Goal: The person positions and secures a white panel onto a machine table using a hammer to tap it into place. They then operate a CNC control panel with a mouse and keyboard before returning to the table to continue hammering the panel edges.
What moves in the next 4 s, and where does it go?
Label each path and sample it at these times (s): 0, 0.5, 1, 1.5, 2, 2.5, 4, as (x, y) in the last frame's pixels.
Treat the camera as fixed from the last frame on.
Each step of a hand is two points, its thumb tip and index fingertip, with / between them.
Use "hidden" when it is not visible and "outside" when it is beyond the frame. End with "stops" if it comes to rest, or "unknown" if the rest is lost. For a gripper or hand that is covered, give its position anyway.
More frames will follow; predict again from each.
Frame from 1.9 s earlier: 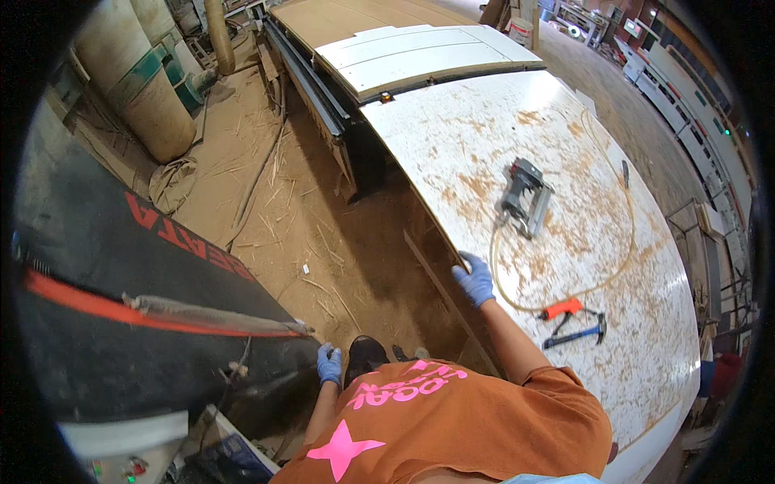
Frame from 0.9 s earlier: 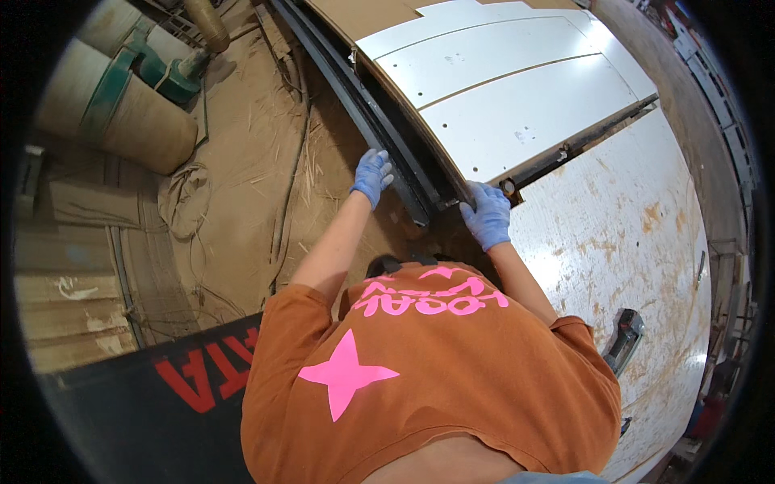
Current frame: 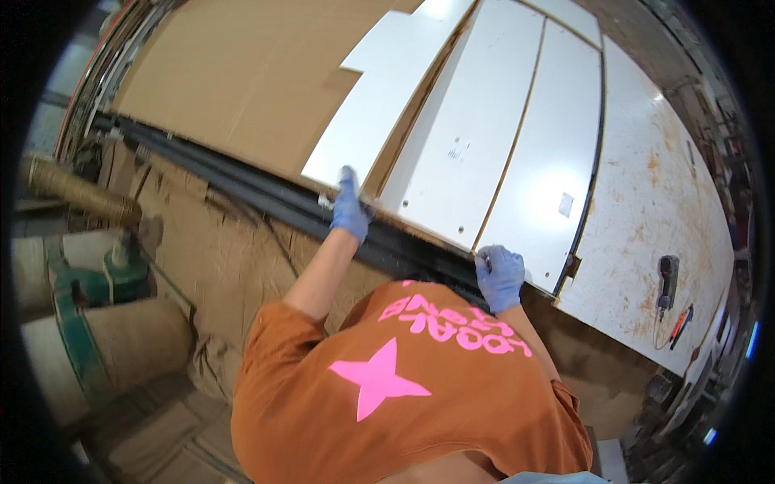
notched white panel offcut: (385, 82) (411, 53) hidden hidden hidden hidden hidden
left hand: (347, 169)/(356, 176) (355, 159)/(364, 155) (437, 141)/(425, 105) (408, 234)/(422, 200) (441, 236)/(454, 209) (546, 272)/(549, 268) (542, 273)/(547, 266)
right hand: (478, 259)/(482, 256) (510, 232)/(514, 229) (549, 250)/(575, 241) (535, 267)/(555, 267) (534, 270)/(554, 270) (532, 272)/(551, 274) (598, 304)/(605, 302)

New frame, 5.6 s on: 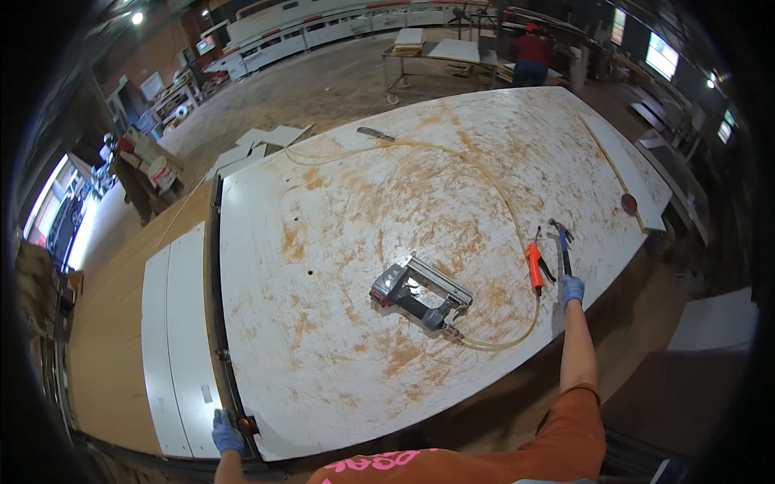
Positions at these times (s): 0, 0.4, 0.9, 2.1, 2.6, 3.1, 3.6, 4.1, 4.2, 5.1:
blue-handled claw hammer: (566, 257) (593, 307) (330, 462) (272, 455) (261, 453) (253, 453) (262, 451) (255, 451) (265, 448) (266, 448)
left hand: (230, 426)/(222, 407) (235, 422)/(225, 407) (256, 445)/(243, 427) (224, 447)/(203, 428) (224, 448)/(203, 429) unknown
right hand: (562, 276)/(562, 281) (570, 313)/(574, 298) (333, 450)/(335, 443) (289, 442)/(289, 440) (275, 439)/(277, 443) (267, 441)/(270, 447) (272, 437)/(274, 442) stops

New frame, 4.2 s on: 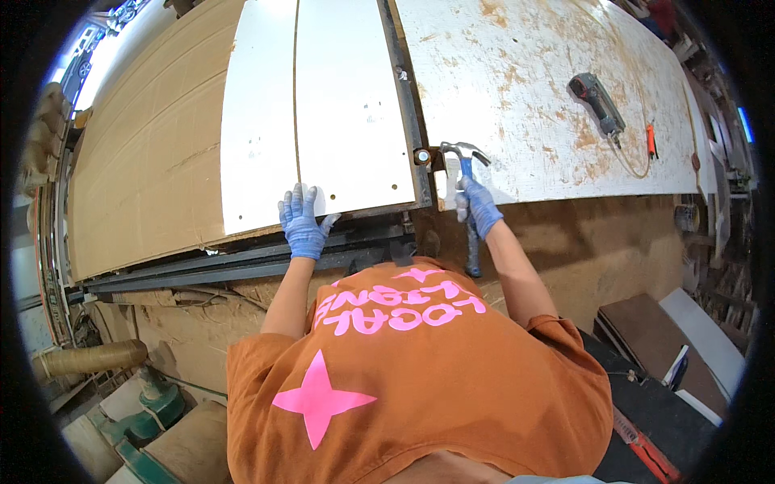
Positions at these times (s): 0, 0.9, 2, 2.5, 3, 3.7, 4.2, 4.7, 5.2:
blue-handled claw hammer: (469, 188) (456, 191) (469, 191) (495, 174) (303, 133) (199, 190) (211, 196) (236, 163) (511, 131)
left hand: (333, 214)/(311, 187) (328, 218)/(310, 191) (300, 214)/(286, 202) (298, 214)/(264, 216) (310, 220)/(280, 217) (288, 230)/(272, 223) (287, 231)/(273, 224) (264, 241)/(247, 235) (310, 225)/(298, 198)
right hand: (447, 184)/(443, 195) (438, 183)/(435, 197) (458, 185)/(459, 190) (484, 165)/(482, 168) (310, 141)/(314, 135) (210, 190)/(217, 179) (213, 193)/(222, 183) (240, 173)/(255, 166) (451, 145)/(464, 127)

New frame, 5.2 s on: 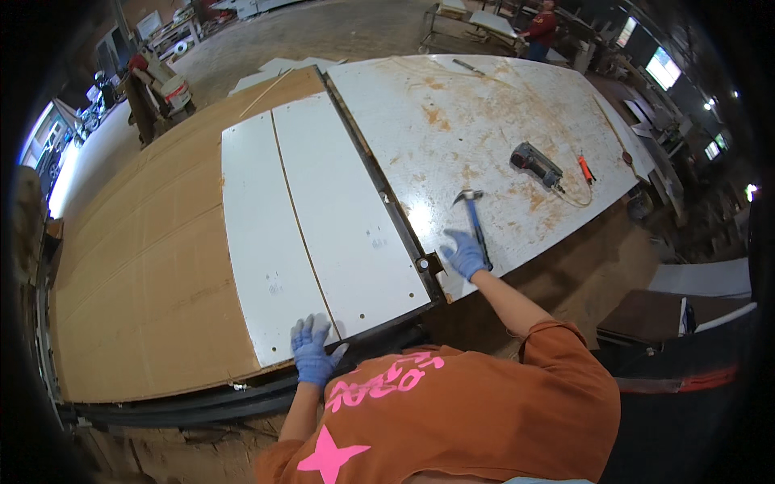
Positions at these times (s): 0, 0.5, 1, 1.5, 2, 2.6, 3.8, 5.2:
left hand: (342, 345)/(326, 324) (362, 341)/(350, 314) (363, 340)/(359, 323) (413, 292)/(417, 283) (424, 291)/(425, 284) (368, 285)/(372, 274) (432, 297)/(433, 290) (290, 369)/(274, 367)
right hand: (441, 249)/(446, 231) (421, 315)/(426, 280) (419, 319)/(421, 295) (412, 313)/(422, 284) (412, 301)/(424, 292) (416, 301)/(430, 293) (426, 303)/(439, 294) (279, 370)/(275, 362)

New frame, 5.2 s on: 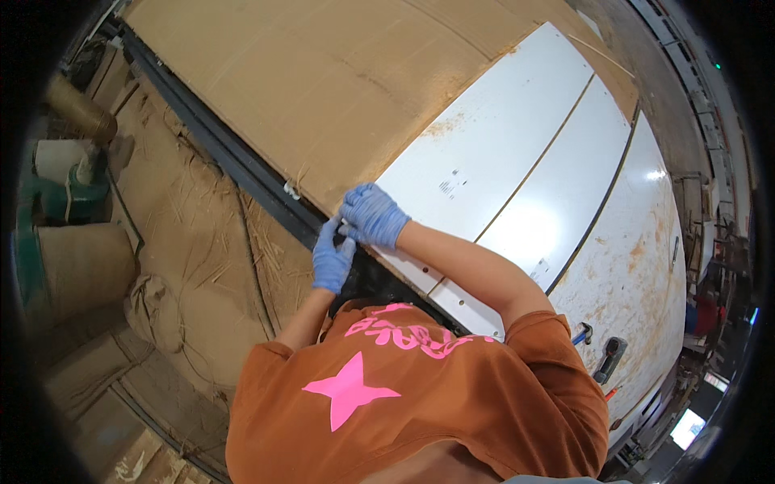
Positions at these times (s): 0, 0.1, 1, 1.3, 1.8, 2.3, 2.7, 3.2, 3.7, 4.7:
blue-handled claw hammer: (579, 338) (579, 338) (579, 338) (579, 338) (579, 338) (554, 372) (461, 395) (445, 359) (439, 357) (443, 345)
left hand: (352, 238)/(341, 216) (350, 238)/(340, 217) (347, 241)/(340, 222) (346, 231)/(338, 208) (358, 237)/(332, 203) (436, 295)/(464, 281) (442, 298)/(472, 291) (442, 295)/(470, 290) (436, 294)/(470, 296) (435, 294)/(470, 295)
right hand: (346, 230)/(351, 218) (346, 230)/(348, 217) (347, 231)/(347, 223) (456, 253)/(466, 238) (544, 355)/(555, 360) (538, 366)/(542, 357) (445, 380)/(439, 371) (433, 342)/(426, 331) (433, 335)/(430, 317) (440, 331)/(431, 315)

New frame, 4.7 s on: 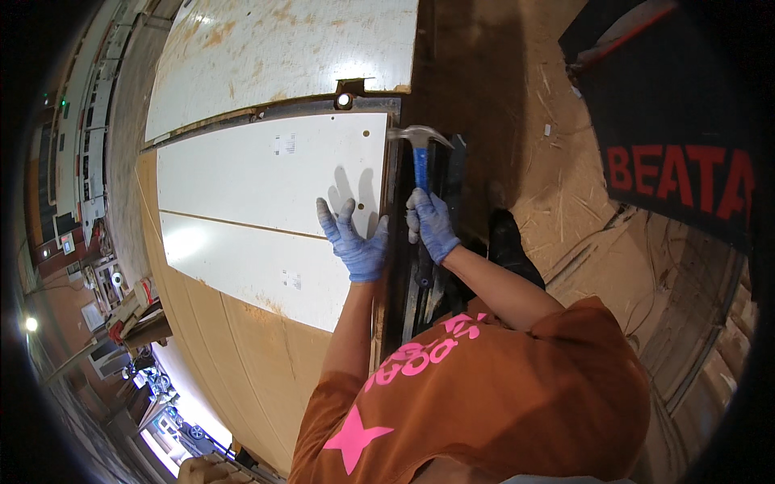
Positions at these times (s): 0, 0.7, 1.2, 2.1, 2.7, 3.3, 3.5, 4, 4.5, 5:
blue-handled claw hammer: (421, 185) (438, 176) (445, 164) (459, 241) (433, 295) (413, 320) (406, 321) (401, 325) (417, 321) (423, 321)
left hand: (385, 220)/(351, 201) (384, 218)/(350, 201) (383, 218)/(352, 202) (383, 303)/(336, 294) (385, 322)/(340, 311) (383, 321)/(337, 313) (383, 321)/(335, 312) (382, 319)/(337, 312) (381, 321)/(339, 317) (380, 323)/(342, 321)
right hand: (418, 186)/(410, 204) (423, 177)/(414, 196) (438, 163)/(427, 182) (456, 239)/(451, 238) (439, 281)/(431, 294) (418, 305)/(407, 317) (407, 307)/(400, 321) (399, 316)/(394, 329) (409, 312)/(407, 324) (424, 305)/(413, 321)

